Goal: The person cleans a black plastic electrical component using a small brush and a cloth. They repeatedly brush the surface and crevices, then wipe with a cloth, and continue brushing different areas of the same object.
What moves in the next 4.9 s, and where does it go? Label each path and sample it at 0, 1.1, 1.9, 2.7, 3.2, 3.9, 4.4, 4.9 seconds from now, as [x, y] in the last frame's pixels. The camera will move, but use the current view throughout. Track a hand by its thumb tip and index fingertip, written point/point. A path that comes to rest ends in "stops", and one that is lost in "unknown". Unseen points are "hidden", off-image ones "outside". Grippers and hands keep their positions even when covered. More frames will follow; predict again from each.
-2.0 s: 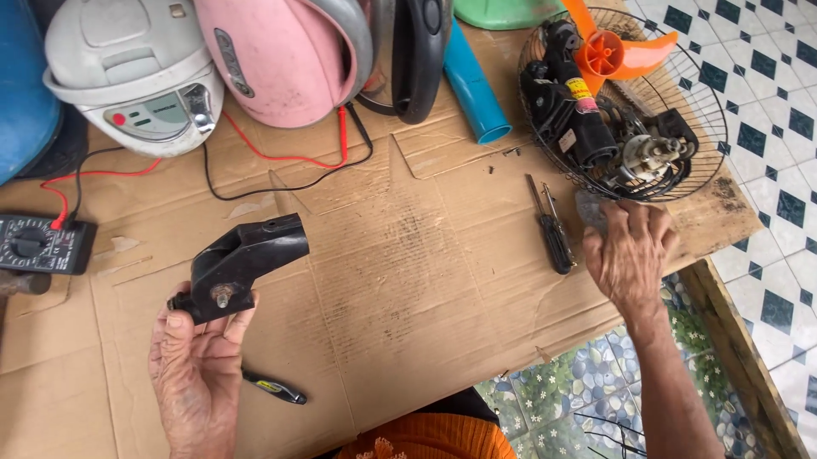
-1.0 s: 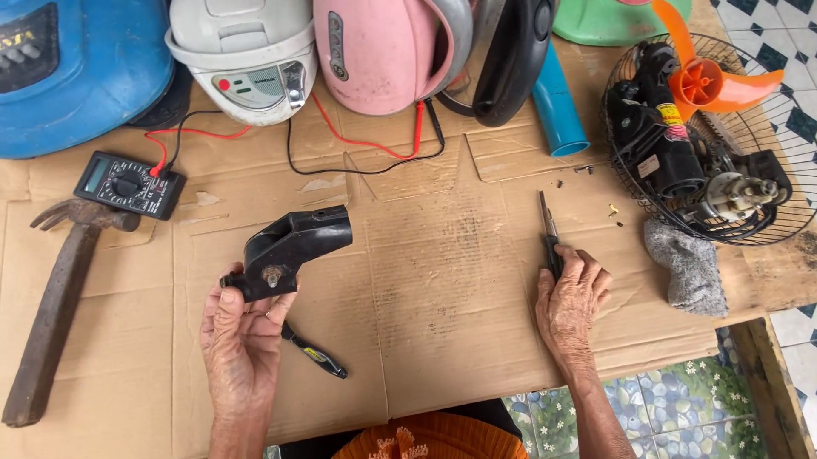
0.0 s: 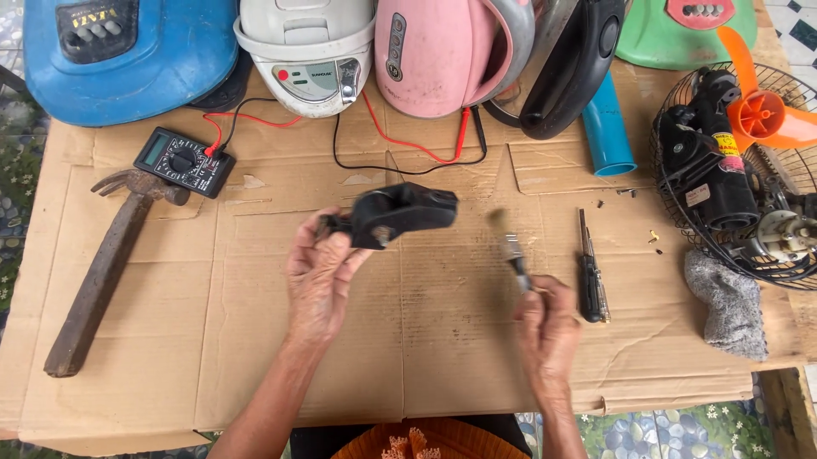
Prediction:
black plastic hinged component: [389, 214] [417, 220] [425, 224] [418, 216] [421, 214] [413, 209] [396, 194] [395, 192]
small brush with gray and black handle: [518, 268] [525, 208] [499, 191] [485, 252] [468, 256] [478, 237] [450, 218] [445, 227]
left hand: [345, 239]/[333, 215] [395, 234]/[380, 203] [394, 233]/[386, 205] [388, 226]/[377, 193] [392, 226]/[379, 192] [384, 223]/[368, 189] [370, 212]/[352, 180] [368, 208]/[350, 178]
right hand: [532, 295]/[533, 283] [557, 196]/[538, 203] [498, 175]/[492, 182] [482, 246]/[478, 249] [460, 246]/[456, 249] [468, 235]/[464, 236] [444, 220]/[440, 219] [434, 224]/[429, 226]

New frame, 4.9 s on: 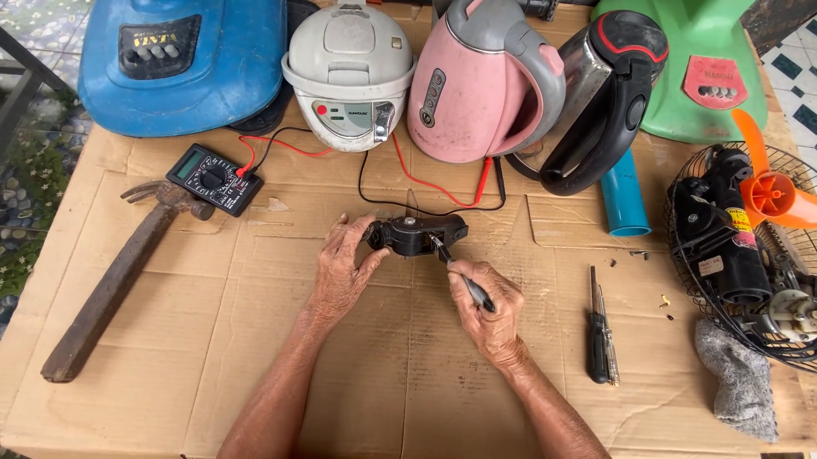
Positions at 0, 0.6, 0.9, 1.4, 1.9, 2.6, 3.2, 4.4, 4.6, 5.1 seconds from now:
black plastic hinged component: [416, 233] [419, 236] [410, 232] [395, 227] [396, 234] stops
small brush with gray and black handle: [462, 274] [476, 274] [547, 262] [542, 250] [459, 227] [462, 219] [440, 209] [442, 214] [417, 223] [438, 218]
left hand: [388, 246]/[374, 215] [390, 250]/[377, 217] [383, 245]/[366, 215] [364, 239]/[353, 210] [358, 248]/[360, 226] [356, 251]/[357, 217] stops
right hand: [454, 271]/[449, 272] [468, 271]/[465, 277] [546, 259]/[542, 261] [550, 243]/[544, 245] [455, 217]/[452, 220] [452, 211]/[450, 210] [441, 199]/[437, 200] [433, 204]/[431, 207] [413, 215]/[412, 215] [431, 210]/[430, 210]

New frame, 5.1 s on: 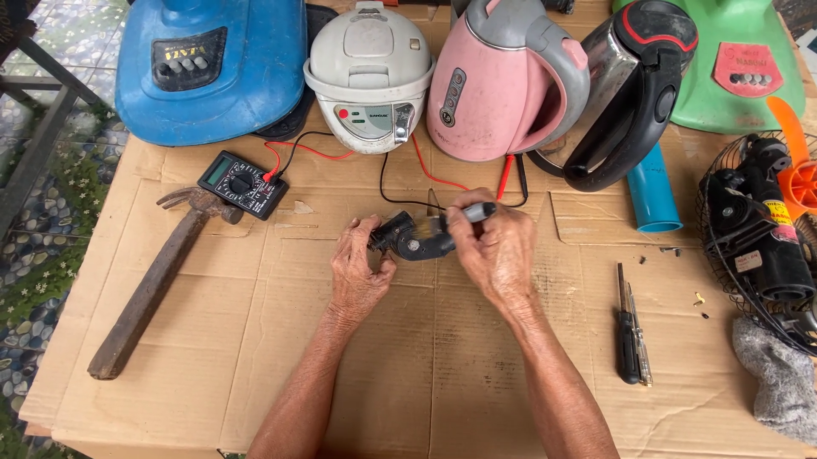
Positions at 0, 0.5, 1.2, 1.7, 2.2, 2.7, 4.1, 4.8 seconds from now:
black plastic hinged component: [415, 238] [417, 240] [416, 239] [418, 239] [420, 239] [421, 239] [431, 254] [427, 256]
small brush with gray and black handle: [462, 217] [475, 215] [516, 240] [489, 247] [498, 241] [538, 233] [501, 243] [467, 254]
left hand: [386, 253]/[380, 220] [387, 253]/[381, 219] [386, 254]/[380, 220] [386, 253]/[381, 220] [387, 253]/[382, 221] [384, 252]/[381, 220] [390, 256]/[408, 231] [389, 256]/[390, 222]
right hand: [455, 209]/[454, 210] [478, 204]/[475, 205] [518, 231]/[515, 234] [493, 235]/[491, 240] [500, 232]/[499, 233] [538, 225]/[534, 225] [508, 231]/[508, 235] [462, 254]/[464, 250]

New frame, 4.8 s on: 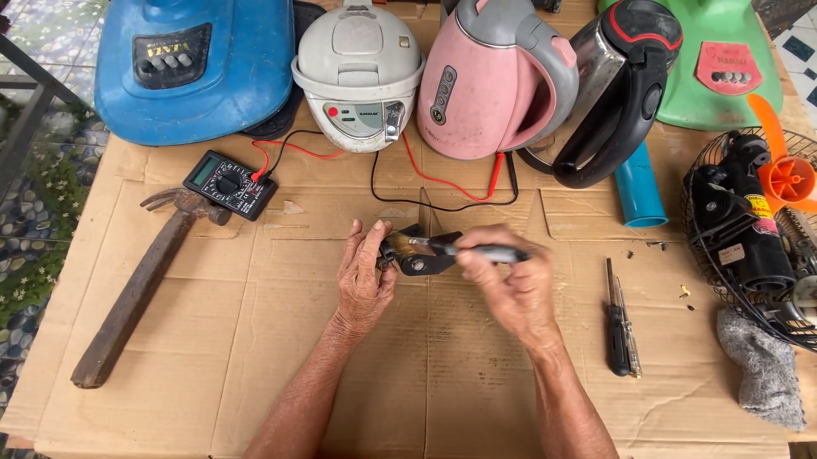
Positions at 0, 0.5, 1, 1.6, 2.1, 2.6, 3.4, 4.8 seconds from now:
small brush with gray and black handle: [460, 250] [516, 248] [508, 234] [467, 252] [436, 254] [435, 262] [425, 210] [444, 266]
left hand: [381, 253]/[381, 219] [381, 250]/[381, 219] [381, 251]/[383, 220] [379, 251]/[389, 228] [378, 251]/[377, 224] [379, 250]/[377, 225] [380, 253]/[379, 226] [378, 264]/[370, 233]
right hand: [454, 249]/[457, 245] [509, 246]/[508, 244] [505, 230]/[505, 230] [468, 257]/[468, 255] [429, 256]/[427, 252] [429, 253]/[428, 259] [430, 185]/[426, 192] [445, 261]/[445, 264]

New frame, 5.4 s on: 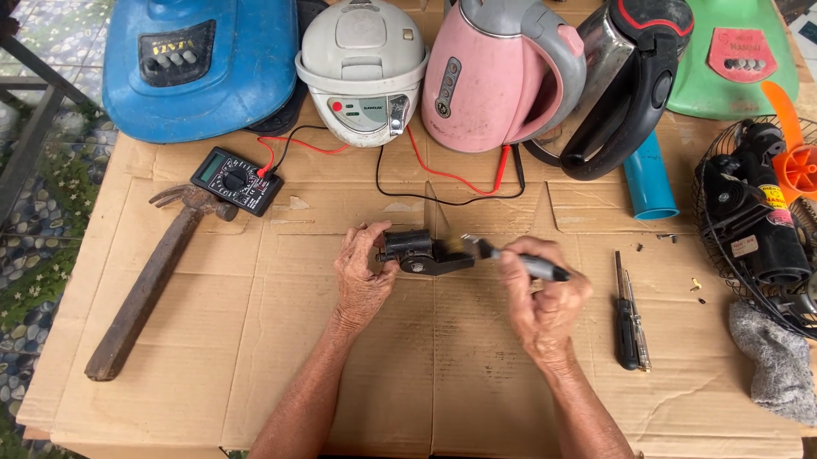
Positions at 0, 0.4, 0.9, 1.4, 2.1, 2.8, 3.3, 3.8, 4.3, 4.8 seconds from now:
black plastic hinged component: [421, 254] [423, 256] [422, 262] [432, 257] [422, 251] [423, 258] [425, 264] [426, 264] [415, 278] [408, 284]
small brush with gray and black handle: [508, 259] [507, 257] [465, 250] [482, 214] [531, 265] [533, 253] [525, 259] [481, 269] [416, 239] [403, 234]
left hand: [390, 259]/[391, 224] [387, 259]/[394, 226] [400, 268]/[399, 239] [405, 273]/[391, 226] [391, 273]/[397, 246] [390, 283]/[399, 266] [407, 301]/[398, 277] [406, 303]/[396, 273] [399, 303]/[386, 268] [397, 299]/[386, 265]
right hand: [513, 251]/[512, 252] [506, 246]/[506, 248] [464, 245]/[462, 247] [487, 198]/[482, 205] [531, 257]/[531, 259] [545, 243]/[540, 248] [538, 245]/[532, 253] [485, 252]/[484, 259] [420, 217]/[418, 222] [392, 225]/[404, 231]

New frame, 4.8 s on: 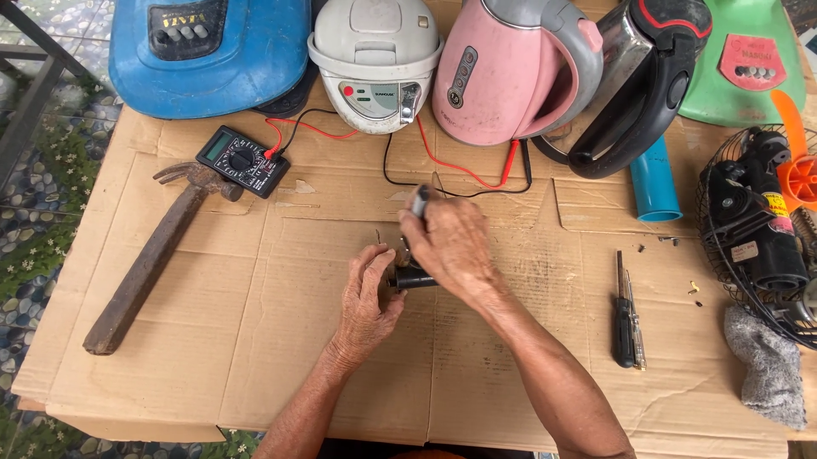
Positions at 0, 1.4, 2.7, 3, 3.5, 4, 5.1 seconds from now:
black plastic hinged component: [414, 273] [419, 243] [416, 243] [410, 236] [405, 234] [410, 235] [420, 252]
small brush with gray and black handle: [414, 221] [482, 256] [520, 245] [488, 276] [486, 257] [478, 280] [467, 274]
left hand: [401, 287]/[394, 252] [390, 274]/[385, 254] [382, 271]/[380, 252] [371, 265]/[372, 248] [371, 269]/[369, 248] [372, 268]/[368, 245] [395, 280]/[397, 250]
right hand: [404, 211]/[415, 218] [485, 260]/[491, 255] [518, 248]/[524, 247] [487, 274]/[489, 273] [491, 256]/[492, 254] [483, 280]/[483, 277] [463, 272]/[466, 270]

